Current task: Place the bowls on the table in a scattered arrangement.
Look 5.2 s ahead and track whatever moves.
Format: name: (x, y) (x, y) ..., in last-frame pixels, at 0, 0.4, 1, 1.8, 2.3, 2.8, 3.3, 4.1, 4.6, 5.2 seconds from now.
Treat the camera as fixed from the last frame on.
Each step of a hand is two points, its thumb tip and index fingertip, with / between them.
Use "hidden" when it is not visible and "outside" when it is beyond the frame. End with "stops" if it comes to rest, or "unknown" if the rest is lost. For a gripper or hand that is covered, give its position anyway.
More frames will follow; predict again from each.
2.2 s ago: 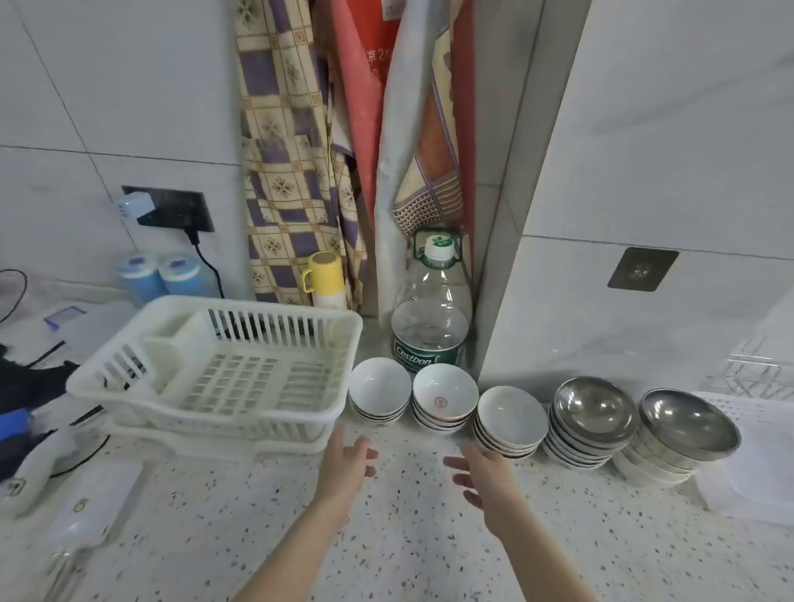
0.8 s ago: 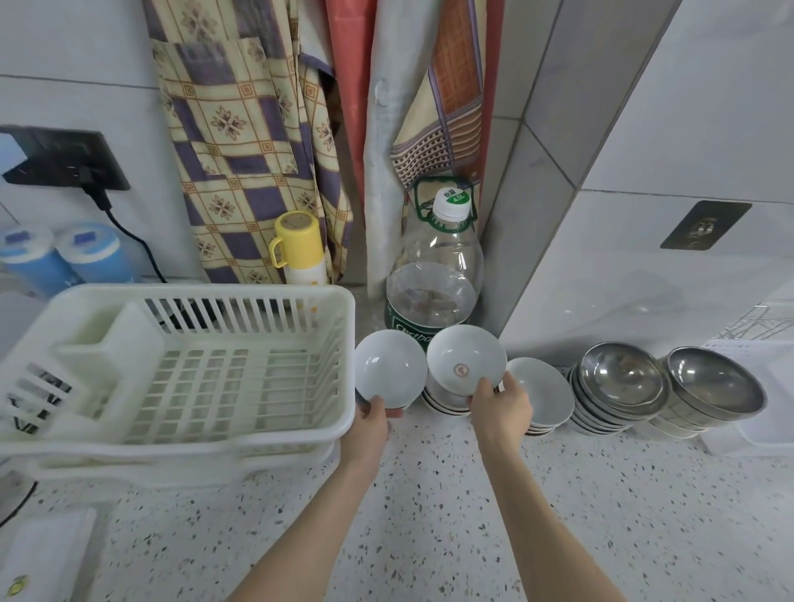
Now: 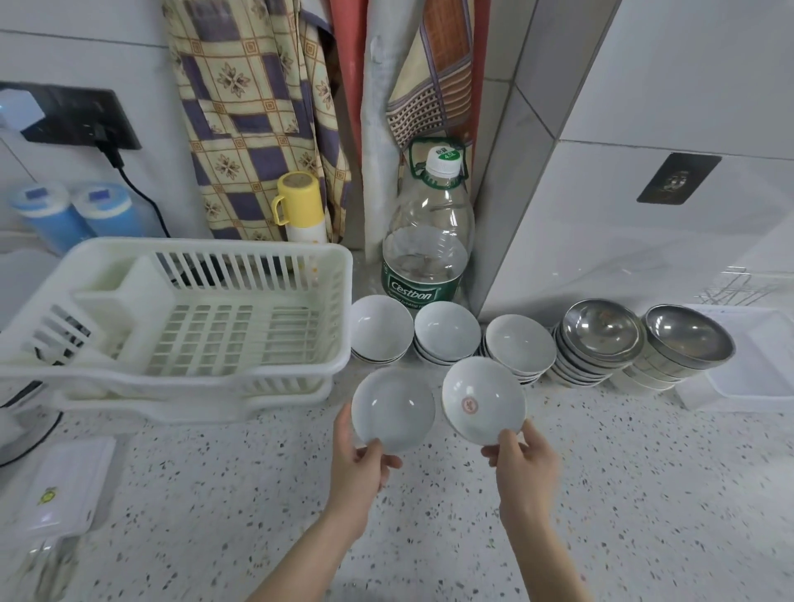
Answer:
plain white bowl: (393, 408) (375, 417) (369, 403) (374, 399) stops
white bowl with red emblem: (483, 400) (454, 417) (446, 402) stops
plain white bowl: (380, 328) (380, 328) (380, 328) (380, 328) (380, 328) (381, 326) (386, 322) (390, 439) (267, 508) (173, 470)
plain white bowl: (447, 330) (447, 330) (447, 330) (447, 330) (447, 330) (448, 332) (463, 324) (497, 405) (433, 477) (294, 462)
left hand: (376, 445)/(363, 397) (361, 452)/(347, 406) (358, 435)/(340, 391) (369, 392)/(346, 376) (372, 341)/(348, 337) (368, 354)/(370, 342) (381, 352)/(374, 330) (375, 478)/(352, 429) (262, 559)/(231, 504) (159, 514)/(143, 462)
right hand: (506, 438)/(500, 410) (479, 444)/(484, 415) (470, 430)/(474, 402) (495, 381)/(492, 383) (457, 344)/(447, 367) (459, 361)/(447, 359) (474, 362)/(464, 354) (512, 453)/(496, 441) (458, 525)/(440, 510) (314, 500)/(310, 480)

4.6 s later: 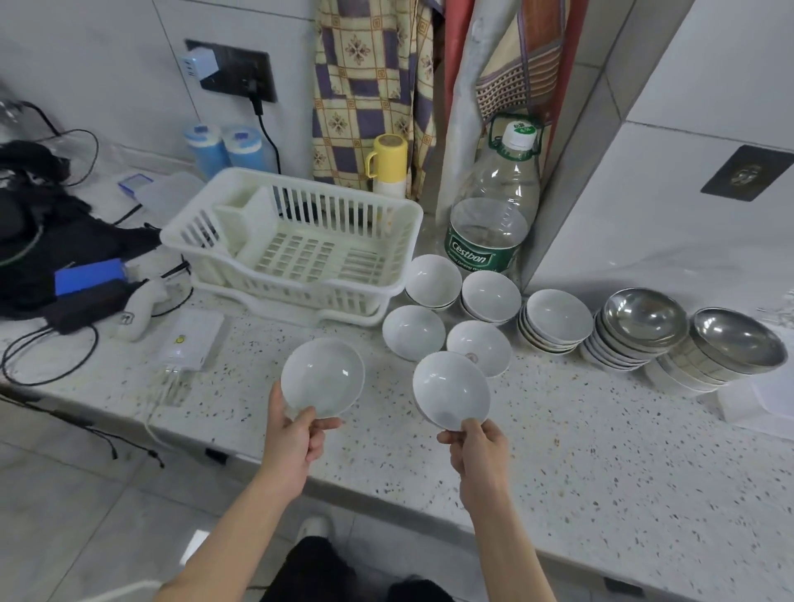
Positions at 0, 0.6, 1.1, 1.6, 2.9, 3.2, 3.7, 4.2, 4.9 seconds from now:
plain white bowl: (323, 377) (262, 342) (276, 329) (280, 324) (287, 329) stops
plain white bowl: (452, 391) (347, 360) (352, 354) (352, 348) stops
left hand: (312, 411)/(298, 368) (247, 369)/(243, 331) (262, 349)/(257, 313) (268, 344)/(265, 309) (259, 328)/(251, 329) (333, 319)/(325, 341) (420, 305)/(412, 296) (426, 298)/(407, 288) (419, 302)/(414, 276)
right hand: (464, 432)/(451, 418) (355, 390)/(355, 378) (356, 383)/(356, 372) (357, 374)/(358, 365) (395, 366)/(383, 386) (469, 344)/(453, 367) (508, 330)/(496, 335) (507, 318)/(498, 336) (499, 326)/(489, 323)

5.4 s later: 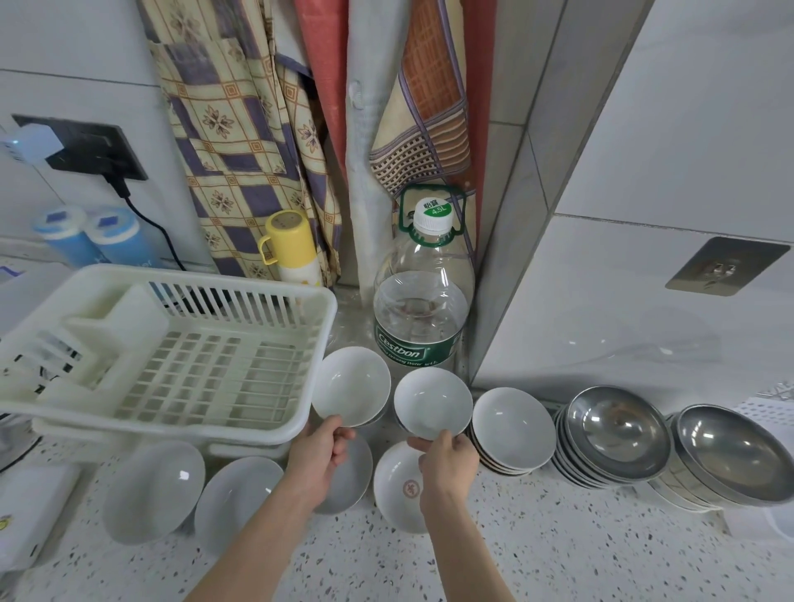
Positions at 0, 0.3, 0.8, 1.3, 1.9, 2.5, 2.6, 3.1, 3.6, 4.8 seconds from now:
plain white bowl: (351, 386) (350, 395) (340, 466) (305, 593) (302, 589) (305, 583) stops
plain white bowl: (433, 403) (434, 413) (445, 484) (423, 595) (412, 597) (409, 595) (409, 595) (410, 595) outside outside
left hand: (342, 422)/(341, 405) (341, 429)/(342, 410) (325, 506)/(316, 457) outside/(272, 571) outside/(272, 568) outside/(278, 561) outside/(278, 561) outside/(278, 563) outside (480, 441)/(474, 402)
right hand: (445, 443)/(430, 438) (447, 457)/(431, 449) (463, 543)/(442, 538) outside outside outside outside outside outside (570, 547)/(554, 533)

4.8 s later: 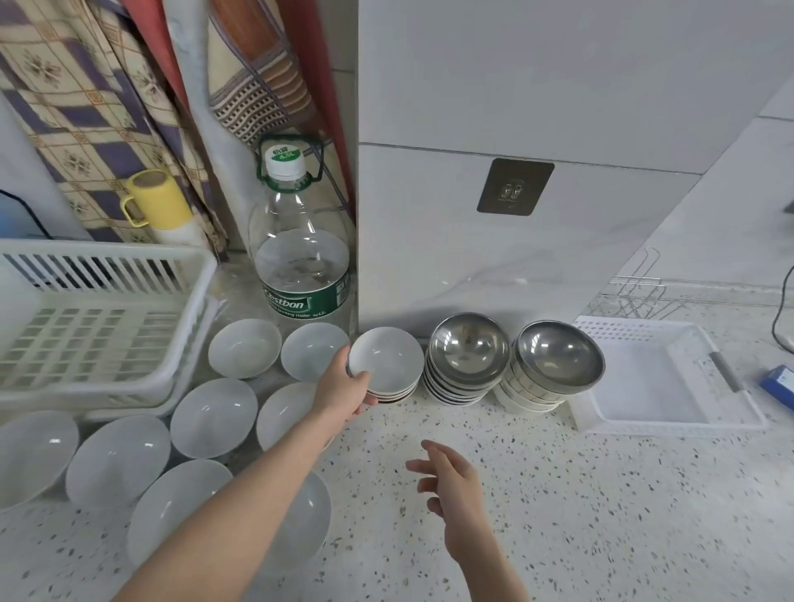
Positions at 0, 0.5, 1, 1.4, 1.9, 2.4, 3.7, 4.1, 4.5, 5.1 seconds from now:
plain white bowl: (386, 360) (386, 359) (332, 364) (312, 384) (277, 409) (277, 449) (281, 507) (294, 509) (362, 555) (383, 552)
plain white bowl: hidden hidden (393, 361) (388, 362) (387, 363) (390, 452) (379, 454) (377, 452) (383, 458) (383, 458)
left hand: (360, 375)/(358, 343) (354, 372)/(361, 334) (313, 393)/(307, 352) (294, 412)/(284, 367) (263, 440)/(248, 394) (262, 479)/(247, 432) (265, 533)/(250, 495) (274, 541)/(259, 489) (323, 560)/(330, 506) (392, 597)/(354, 499)
right hand: (430, 450)/(418, 442) (425, 417)/(413, 408) (403, 389)/(404, 372) (399, 386)/(400, 384) (398, 394)/(398, 379) (416, 487)/(404, 457) (400, 475)/(397, 456) (396, 468)/(395, 452) (410, 528)/(390, 540) (429, 561)/(411, 549)

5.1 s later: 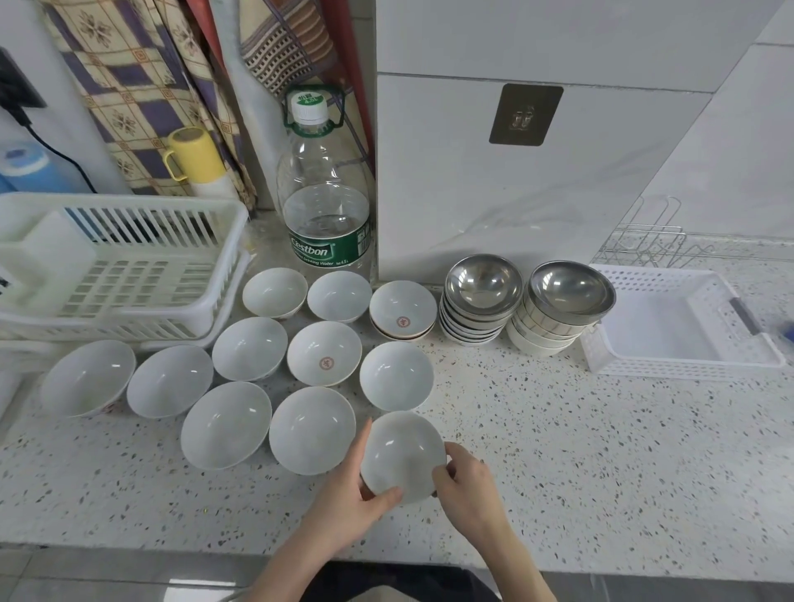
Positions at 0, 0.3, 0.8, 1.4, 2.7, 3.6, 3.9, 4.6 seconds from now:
white bowl with red emblem: (403, 308) (403, 308) (403, 308) (403, 308) (376, 291) (353, 350) (370, 380) (415, 496)
stainless steel bowl: (483, 287) (483, 287) (483, 287) (483, 287) (513, 318) (473, 380) stops
left hand: (410, 490)/(375, 410) (409, 510)/(388, 417) (401, 475)/(365, 401) (386, 310)/(361, 295) (346, 317)/(348, 287) (328, 382)/(330, 350) (339, 407)/(341, 367) (373, 510)/(384, 458)
right hand: (443, 470)/(427, 461) (441, 470)/(425, 454) (435, 437)/(435, 444) (508, 306)/(511, 312) (536, 357)/(523, 339) (490, 401)/(498, 391) (490, 425)/(516, 418) (460, 513)/(444, 519)

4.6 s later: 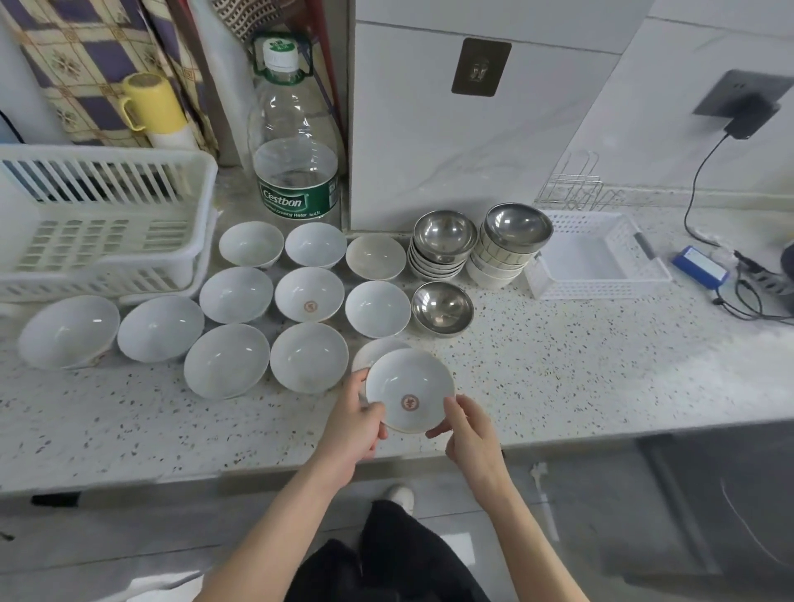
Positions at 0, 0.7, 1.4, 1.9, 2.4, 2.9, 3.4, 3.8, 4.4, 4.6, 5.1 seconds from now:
white bowl with red emblem: (409, 390) (466, 365) (459, 370) stops
stainless steel bowl: (444, 236) (444, 236) (444, 236) (444, 236) (444, 236) (443, 235) (404, 218) (394, 236) (392, 251) (392, 269) (453, 324)
plain white bowl: hidden hidden hidden hidden hidden hidden (441, 243) (441, 243) (453, 237) (471, 259) (549, 322)
left hand: (375, 407)/(380, 367) (474, 388)/(428, 329) (459, 399)/(433, 336) (455, 352)/(424, 327) (441, 241)/(405, 233) (431, 245)/(415, 216) (394, 237)/(402, 220) (386, 253)/(389, 239) (386, 267)/(389, 259) (387, 288)/(382, 276) (445, 344)/(427, 308)
right hand: (446, 397)/(434, 405) (494, 381)/(485, 388) (486, 381)/(477, 380) (493, 351)/(487, 361) (496, 277)/(485, 279) (482, 269)/(477, 264) (462, 256)/(456, 269) (465, 259)/(455, 263) (475, 253)/(471, 246) (493, 278)/(490, 266) (566, 352)/(557, 342)

